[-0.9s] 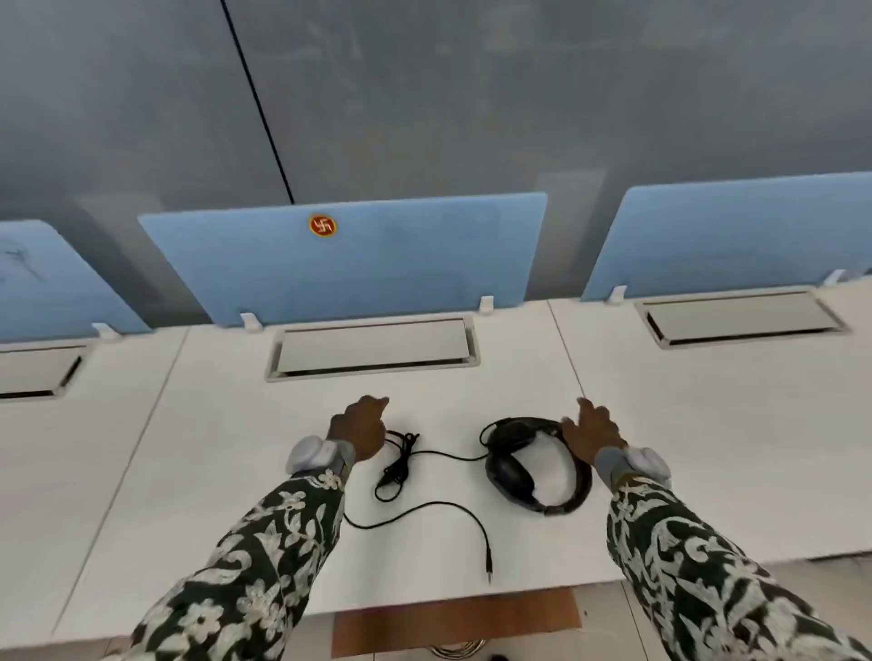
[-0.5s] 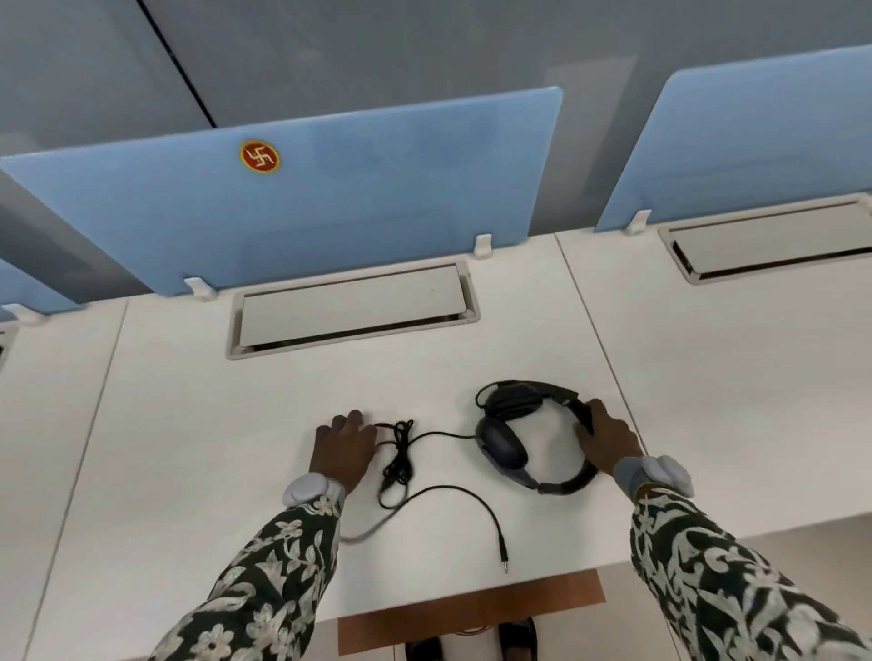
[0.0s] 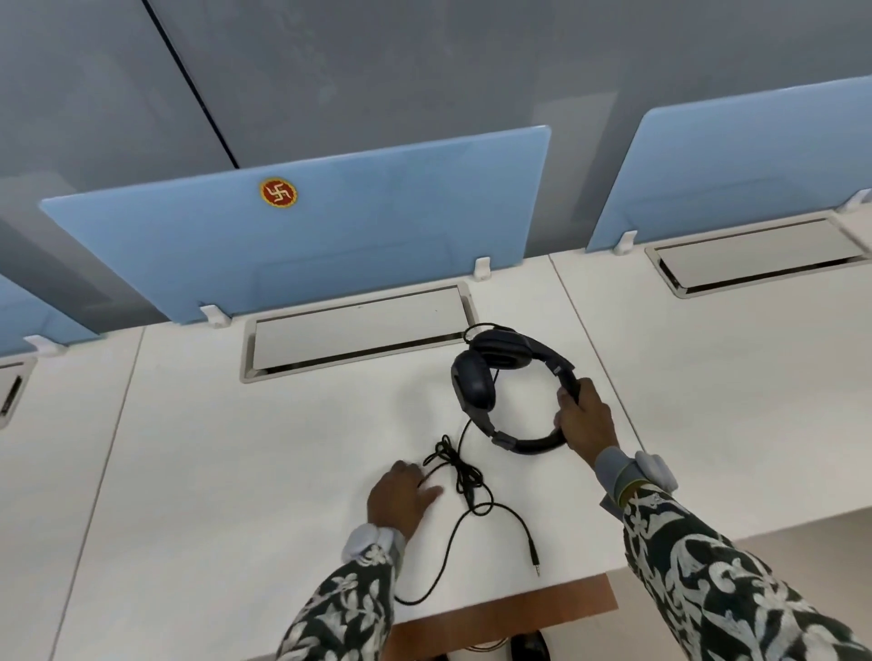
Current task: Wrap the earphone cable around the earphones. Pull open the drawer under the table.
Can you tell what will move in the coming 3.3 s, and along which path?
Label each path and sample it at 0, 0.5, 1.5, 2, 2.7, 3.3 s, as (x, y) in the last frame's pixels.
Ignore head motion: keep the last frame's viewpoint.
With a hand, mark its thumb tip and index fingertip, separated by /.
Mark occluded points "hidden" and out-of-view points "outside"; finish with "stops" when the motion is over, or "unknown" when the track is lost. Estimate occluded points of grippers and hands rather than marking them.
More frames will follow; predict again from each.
black headphones with cable: (515, 388) (494, 341) (532, 327) (490, 426) (469, 470) (460, 479)
left hand: (440, 485)/(421, 476) (480, 516)/(486, 530) (522, 454)/(525, 471) (473, 347)/(468, 351) (434, 430)/(442, 455) (383, 517)/(381, 534)
right hand: (562, 393)/(561, 398) (549, 343)/(549, 348) (595, 314)/(601, 309) (545, 384)/(539, 381) (515, 426)/(512, 434) (537, 521)/(555, 483)

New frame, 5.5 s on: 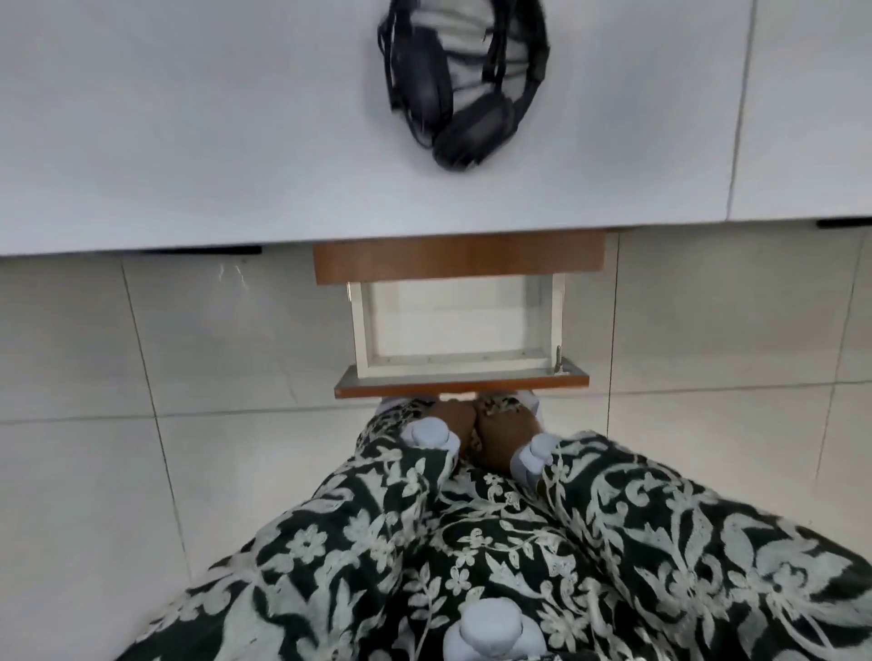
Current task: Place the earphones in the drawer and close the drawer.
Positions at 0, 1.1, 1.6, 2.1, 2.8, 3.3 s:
black headphones with cable: (462, 71) (469, 152) (479, 330) (455, 329) (453, 310) (451, 306)
left hand: (464, 426)/(462, 423) (426, 74)/(416, 129) (433, 288)/(432, 312) (417, 295)/(402, 320) (419, 284)/(395, 282) (456, 395)/(443, 393)
right hand: (475, 440)/(482, 423) (547, 109)/(531, 154) (551, 290)/(536, 318) (499, 292)/(501, 310) (502, 297)/(510, 297) (471, 374)/(479, 353)

